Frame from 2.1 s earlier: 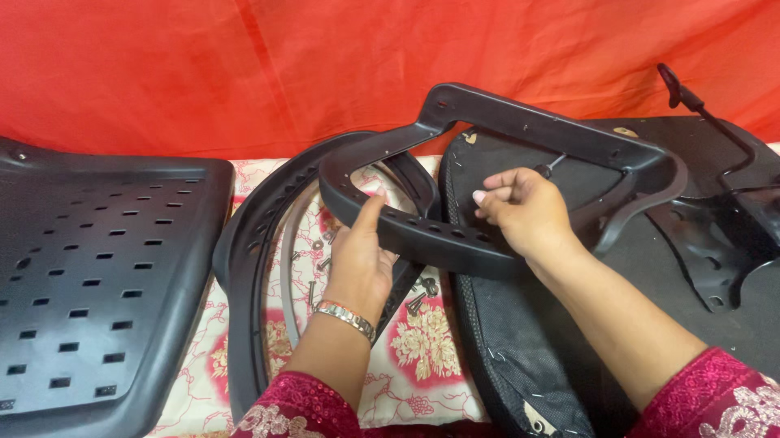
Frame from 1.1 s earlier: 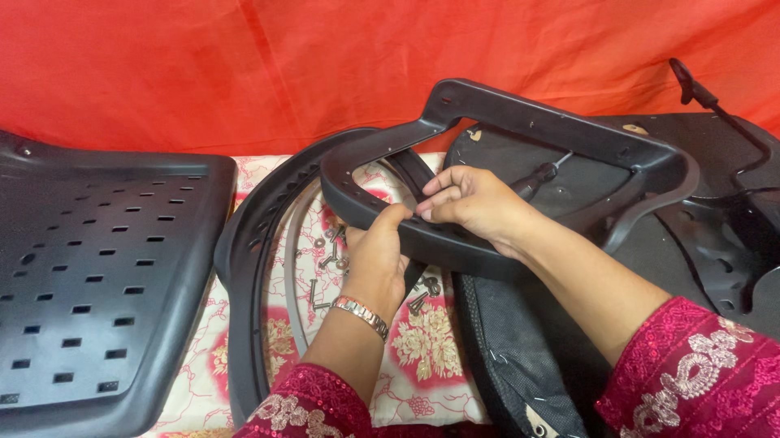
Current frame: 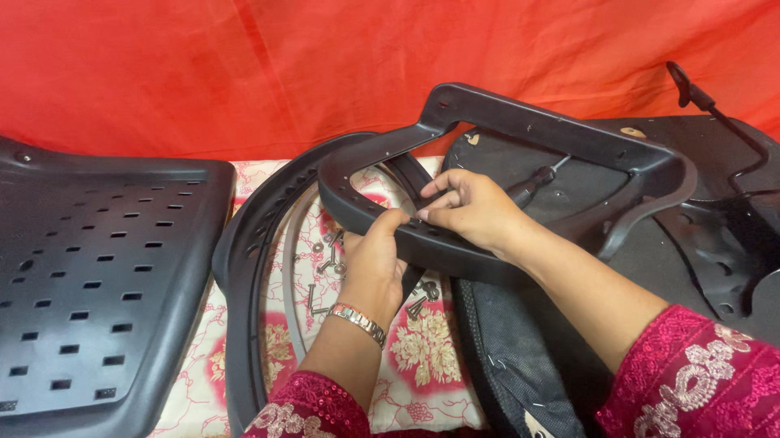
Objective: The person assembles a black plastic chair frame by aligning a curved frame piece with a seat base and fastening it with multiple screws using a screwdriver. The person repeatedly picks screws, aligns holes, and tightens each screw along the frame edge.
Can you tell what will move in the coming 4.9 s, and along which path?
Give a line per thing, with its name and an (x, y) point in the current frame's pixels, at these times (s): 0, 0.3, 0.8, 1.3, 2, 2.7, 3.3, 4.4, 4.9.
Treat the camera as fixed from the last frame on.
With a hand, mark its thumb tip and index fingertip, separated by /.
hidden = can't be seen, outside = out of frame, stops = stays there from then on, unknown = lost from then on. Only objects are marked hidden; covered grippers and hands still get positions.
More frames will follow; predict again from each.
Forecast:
black-handled screwdriver: (540, 179) (540, 179) (540, 179) (540, 179) (540, 179) (514, 192) (500, 132) (511, 153) (510, 149)
right hand: (426, 215)/(426, 196) (425, 216)/(428, 197) (416, 219)/(420, 204) (417, 219)/(413, 200) (419, 215)/(420, 200) (545, 195)/(508, 171) (488, 151)/(514, 131) (514, 135)/(522, 149) (500, 138)/(517, 132)

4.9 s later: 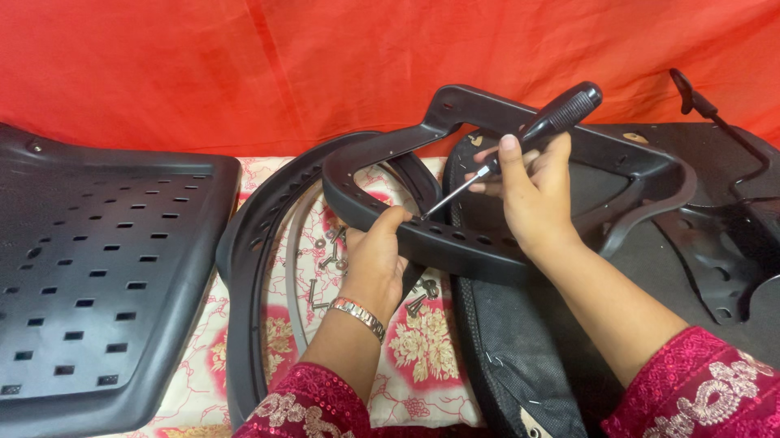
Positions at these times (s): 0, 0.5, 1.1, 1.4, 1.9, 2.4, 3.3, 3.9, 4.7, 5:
black-handled screwdriver: (517, 147) (492, 128) (479, 120) (474, 120) (472, 119) (478, 121) (483, 123) (484, 122) (474, 124) (463, 125)
right hand: (507, 137)/(524, 131) (466, 143)/(488, 111) (457, 136)/(467, 105) (448, 140)/(467, 108) (452, 143)/(462, 102) (458, 139)/(473, 107) (462, 142)/(477, 103) (464, 144)/(482, 106) (447, 148)/(460, 113) (444, 149)/(448, 109)

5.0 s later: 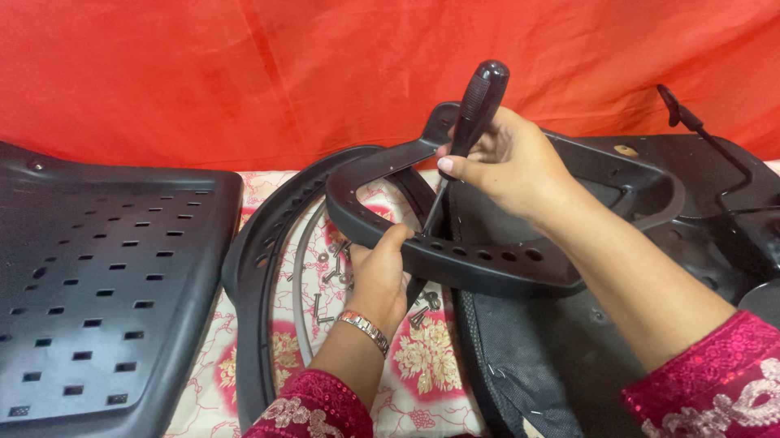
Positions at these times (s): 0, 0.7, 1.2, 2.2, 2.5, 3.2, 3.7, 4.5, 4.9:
black-handled screwdriver: (464, 142) (454, 140) (466, 139) (543, 138) (540, 155) (496, 186) (498, 181) (527, 178) (527, 178)
small metal screw: hidden hidden hidden hidden hidden hidden (315, 210) (512, 191) (525, 193)
left hand: (406, 228)/(394, 225) (410, 230)/(388, 228) (408, 231)/(394, 225) (405, 225)/(394, 232) (338, 238)/(341, 230) (357, 269)/(356, 270) (327, 196)/(323, 201) (509, 195)/(509, 190) (488, 211)/(487, 199)
right hand: (445, 163)/(447, 126) (443, 165)/(441, 122) (443, 170)/(441, 127) (512, 154)/(534, 139) (548, 138)/(551, 141) (501, 205)/(517, 184) (511, 205)/(516, 175) (520, 185)/(506, 191) (534, 195)/(526, 189)

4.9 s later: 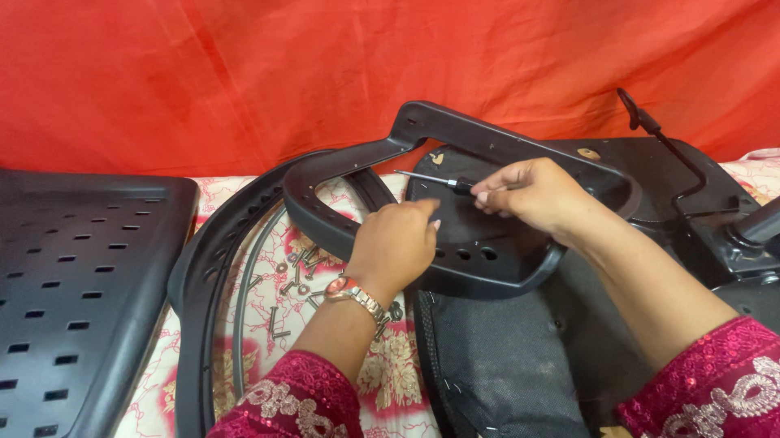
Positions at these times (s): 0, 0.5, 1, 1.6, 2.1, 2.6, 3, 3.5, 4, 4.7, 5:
black-handled screwdriver: (463, 186) (463, 186) (463, 186) (463, 186) (463, 186) (463, 186) (463, 186) (472, 193) (509, 178) (547, 175) (538, 176)
small metal screw: (477, 201) (471, 215) (465, 229) (448, 241) (441, 255) stops
left hand: (435, 220)/(435, 208) (403, 229)/(388, 239) (421, 238)/(415, 236) (435, 265)/(427, 257) (438, 268)/(424, 254) (438, 268)/(429, 259) (438, 267)/(427, 255) (444, 265)/(430, 258) stops
right hand: (484, 202)/(477, 196) (496, 237)/(491, 235) (476, 227)/(465, 223) (460, 239)/(450, 237) (454, 257)/(445, 254) (458, 258)/(449, 254) (455, 258)/(449, 255) (502, 217)/(499, 185) (538, 143)/(536, 157) (560, 140)/(567, 149) (538, 149)/(554, 144)

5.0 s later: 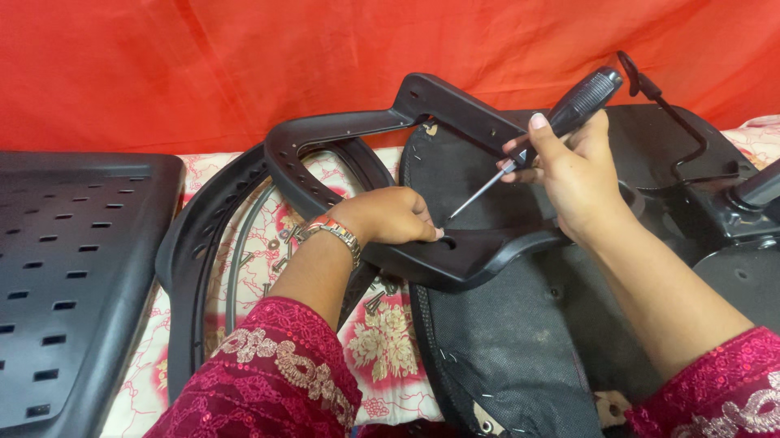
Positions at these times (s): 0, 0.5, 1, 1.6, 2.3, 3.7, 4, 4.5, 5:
black-handled screwdriver: (539, 141) (528, 147) (524, 144) (522, 141) (503, 129) (504, 134) (504, 136) (488, 134) (498, 139)
left hand: (439, 238)/(423, 230) (438, 238)/(422, 232) (440, 238)/(423, 231) (444, 257)/(423, 238) stops
right hand: (538, 117)/(555, 111) (525, 124)/(547, 111) (517, 127)/(541, 111) (509, 131)/(540, 100) (483, 147)/(500, 102) (473, 147)/(495, 112) (468, 150)/(498, 102) (472, 160)/(482, 117) (472, 162)/(494, 117)

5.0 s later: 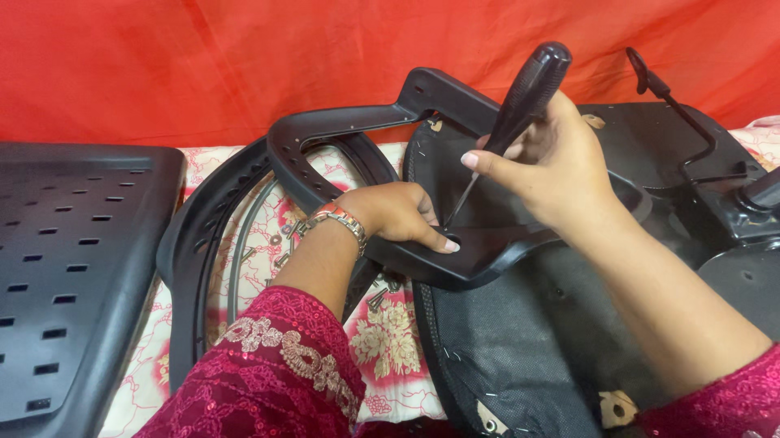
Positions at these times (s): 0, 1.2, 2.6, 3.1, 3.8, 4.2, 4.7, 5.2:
black-handled screwdriver: (505, 133) (504, 130) (497, 130) (496, 131) (496, 134) (539, 109) (478, 149) (457, 163)
left hand: (450, 252)/(425, 238) (450, 255)/(425, 235) (450, 253)/(427, 236) (450, 253)/(427, 236) (449, 252)/(426, 238) (449, 249)/(426, 232) (447, 248)/(426, 225) (275, 183)/(275, 190)
right hand: (476, 156)/(499, 110) (480, 154)/(498, 110) (477, 155)/(483, 114) (481, 163)/(484, 122) (478, 160)/(486, 120) (510, 120)/(527, 98) (497, 171)/(506, 143) (485, 195)/(496, 165)

